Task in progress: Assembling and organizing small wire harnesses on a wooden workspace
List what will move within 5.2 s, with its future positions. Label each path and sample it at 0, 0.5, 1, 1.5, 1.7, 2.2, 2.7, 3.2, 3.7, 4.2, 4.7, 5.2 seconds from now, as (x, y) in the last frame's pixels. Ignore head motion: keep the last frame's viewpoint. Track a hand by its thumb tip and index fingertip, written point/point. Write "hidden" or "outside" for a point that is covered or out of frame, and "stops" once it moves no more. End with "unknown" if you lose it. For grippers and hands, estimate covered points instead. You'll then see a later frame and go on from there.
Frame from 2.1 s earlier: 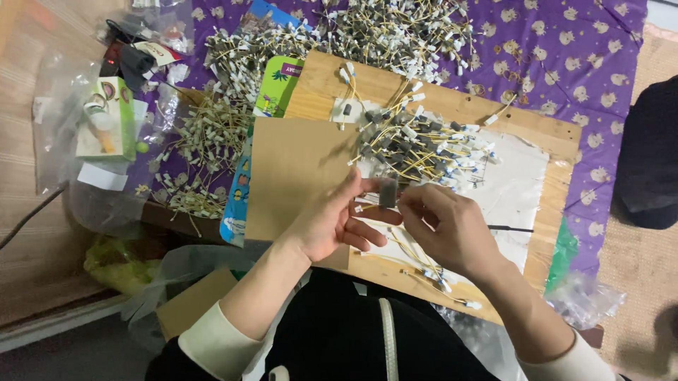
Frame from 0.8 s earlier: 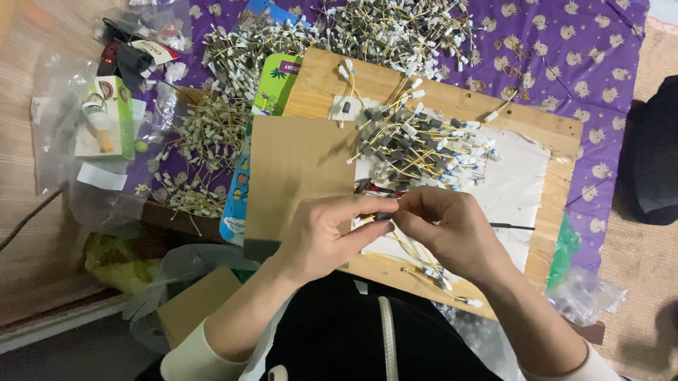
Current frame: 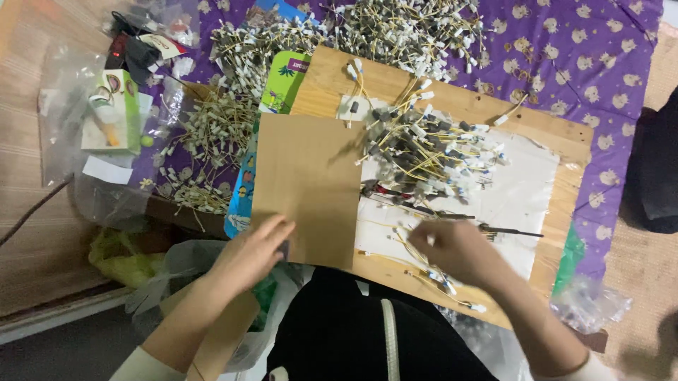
yellow wire harness with white connectors: hidden (432, 253) (404, 192) (407, 194) (408, 194) (409, 194) (410, 203) (411, 206) (400, 190) hidden hidden hidden
yellow wire harness with white connectors: hidden hidden hidden hidden hidden hidden hidden hidden hidden hidden (428, 255) (401, 188)
small gray foam strip: (282, 251) (296, 237) (314, 221) (387, 197) (389, 198) (391, 195) (394, 197) (397, 200) (391, 188) hidden hidden hidden
left hand: (277, 252)/(294, 225) (292, 274)/(268, 274) (304, 231)/(302, 222) (381, 206)/(378, 202) (383, 208)/(380, 203) (398, 188)/(386, 199) (368, 162)/(400, 186) (368, 169)/(390, 167) (373, 195)/(385, 172) (266, 260)/(278, 239) (289, 274)/(267, 277) (304, 223)/(299, 214)
right hand: (412, 239)/(412, 241) (425, 252)/(431, 253) (396, 195)/(396, 190) (404, 201)/(397, 188) (404, 201)/(399, 188) (407, 205)/(402, 187) (408, 209)/(406, 203) (413, 209)/(412, 207) (404, 192)/(401, 192) (415, 255)/(414, 240) (416, 253)/(419, 247) (393, 194)/(394, 184)

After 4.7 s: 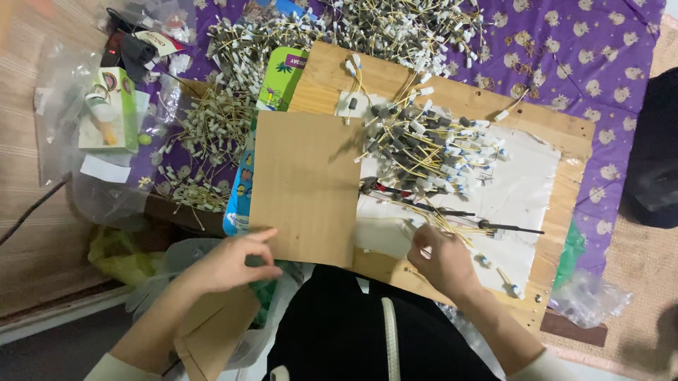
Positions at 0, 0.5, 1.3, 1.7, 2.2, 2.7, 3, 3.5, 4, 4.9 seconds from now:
yellow wire harness with white connectors: (426, 252) (398, 186) (400, 190) (405, 189) (405, 188) (406, 175) (411, 183) (406, 193) (407, 195) hidden
small gray foam strip: hidden (306, 215) (356, 210) (388, 195) (389, 191) (393, 174) (397, 181) (393, 196) (393, 200) hidden
left hand: (286, 273)/(264, 277) (300, 223)/(295, 213) (350, 212)/(344, 189) (385, 202)/(380, 200) (394, 187)/(382, 195) (370, 169)/(399, 186) (395, 184)/(403, 183) (398, 213)/(393, 152) (396, 218)/(396, 150) (272, 198)/(280, 189)
right hand: (413, 250)/(417, 244) (390, 192)/(391, 182) (397, 196)/(400, 187) (396, 195)/(403, 189) (397, 195)/(402, 190) (406, 186)/(409, 183) (409, 194)/(416, 192) (407, 201)/(413, 200) (408, 206)/(415, 204) (381, 186)/(378, 187)

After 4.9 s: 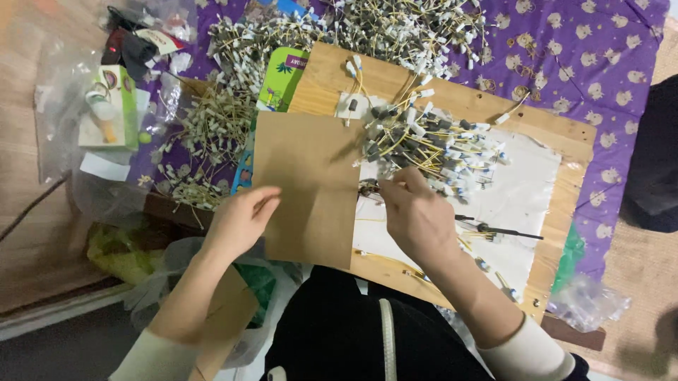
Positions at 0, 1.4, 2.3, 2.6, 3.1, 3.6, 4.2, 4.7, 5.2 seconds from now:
yellow wire harness with white connectors: (394, 187) (405, 192) (404, 193) (406, 209) (401, 214) (403, 216) (405, 219) (410, 226) hidden
small gray foam strip: hidden (389, 200) (385, 194) (391, 204) (387, 212) (388, 215) (392, 213) hidden hidden
left hand: (274, 199)/(282, 190) (385, 209)/(381, 205) (383, 204)/(395, 218) (386, 197)/(400, 195) (388, 227)/(392, 173) (374, 190)/(391, 178) (389, 203)/(392, 168) (413, 240)/(423, 200) (305, 173)/(314, 162)
right hand: (383, 190)/(380, 191) (404, 201)/(401, 186) (404, 191)/(405, 188) (402, 216)/(403, 212) (405, 221)/(404, 215) (408, 217)/(407, 222) (408, 229)/(406, 227) (414, 238)/(423, 249) (400, 271)/(403, 251)

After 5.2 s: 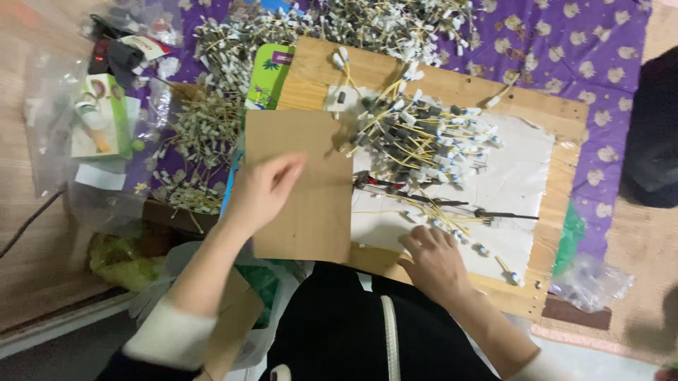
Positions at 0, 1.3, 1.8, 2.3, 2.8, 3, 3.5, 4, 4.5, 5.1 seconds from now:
yellow wire harness with white connectors: (408, 254) (392, 187) (398, 184) (397, 183) (403, 188) (403, 198) (403, 203) (402, 204) (404, 209) hidden
small gray foam strip: hidden (356, 208) (382, 190) (382, 184) (390, 178) (387, 186) (392, 208) (388, 194) (394, 214) hidden
left hand: (297, 170)/(306, 159) (350, 218)/(348, 204) (380, 200)/(375, 198) (389, 183)/(374, 190) (340, 150)/(385, 174) (379, 167)/(387, 180) (396, 198)/(389, 196) (366, 168)/(385, 162) (397, 230)/(405, 171) (268, 128)/(257, 111)
right hand: (401, 263)/(402, 242) (389, 192)/(393, 181) (395, 193)/(394, 180) (393, 192)/(394, 180) (399, 193)/(402, 194) (398, 200)/(399, 204) (404, 196)/(404, 202) (404, 204)/(403, 209) (408, 213)/(408, 224) (421, 142)/(443, 121)

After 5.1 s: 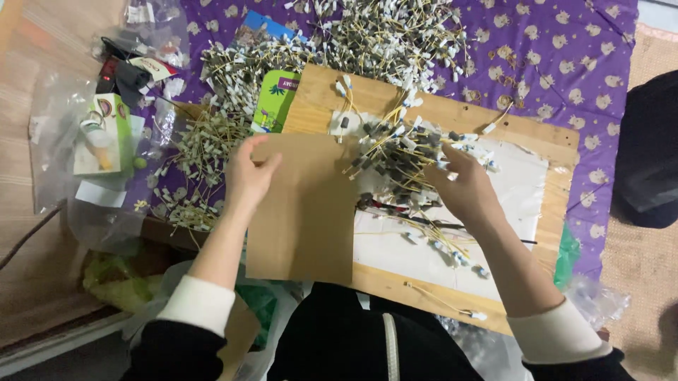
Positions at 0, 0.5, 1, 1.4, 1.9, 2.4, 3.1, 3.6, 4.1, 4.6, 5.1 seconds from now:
brown backing sheet with gray foam: (302, 208) (295, 192) (259, 180) (198, 164) (242, 221) (267, 205) (279, 195) (277, 188) stops
yellow wire harness with white connectors: (445, 304) (445, 304) (445, 304) (439, 299) (459, 278) (435, 269) (445, 252) (414, 212) (395, 210) (401, 208) (401, 208)
small gray foam strip: hidden hidden hidden hidden hidden hidden hidden (336, 173) (372, 220) (382, 213) (381, 208)
left hand: (276, 153)/(265, 137) (297, 121)/(284, 126) (226, 137)/(255, 152) (129, 136)/(157, 141) (270, 179)/(285, 161) (326, 174)/(335, 157) (327, 187)/(327, 180) (336, 179)/(326, 171) (367, 223)/(359, 219) (381, 220)/(373, 212) (385, 212)/(374, 207)
right hand: (424, 170)/(444, 150) (470, 213)/(464, 198) (510, 257)/(493, 248) (434, 302)/(441, 289) (443, 275)/(442, 278) (427, 272)/(423, 271) (433, 254)/(431, 258) (405, 212)/(402, 207) (394, 216)/(390, 202) stops

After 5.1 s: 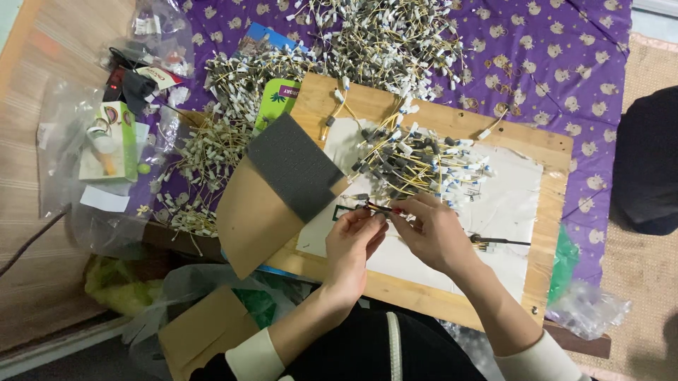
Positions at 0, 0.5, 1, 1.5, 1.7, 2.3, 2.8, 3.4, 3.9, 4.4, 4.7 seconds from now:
yellow wire harness with white connectors: (398, 213) (399, 212) (400, 213) (398, 212) (399, 213) (406, 230) (411, 243) hidden hidden hidden hidden
yellow wire harness with white connectors: (376, 238) (376, 238) (376, 238) (376, 238) (376, 238) (376, 238) (376, 238) (376, 238) (369, 236) (387, 218) (392, 210)
small gray foam strip: (379, 213) (386, 220) (383, 213) (385, 214) (384, 213) (392, 231) (396, 241) hidden hidden hidden hidden
left hand: (383, 217)/(372, 212) (386, 228)/(376, 227) (386, 218)/(374, 216) (384, 202)/(372, 216) (365, 220)/(375, 242) (401, 247)/(400, 204) (397, 262)/(395, 193) (328, 177)/(338, 163) (307, 210)/(330, 197) (314, 217)/(319, 195) (330, 205)/(322, 195)
right hand: (395, 218)/(392, 207) (397, 213)/(392, 207) (398, 217)/(392, 207) (398, 216)/(393, 208) (395, 209)/(395, 202) (412, 235)/(408, 229) (411, 248)/(410, 246) (419, 177)/(425, 152) (363, 246)/(365, 242) (383, 223)/(384, 222) (388, 212)/(391, 205)

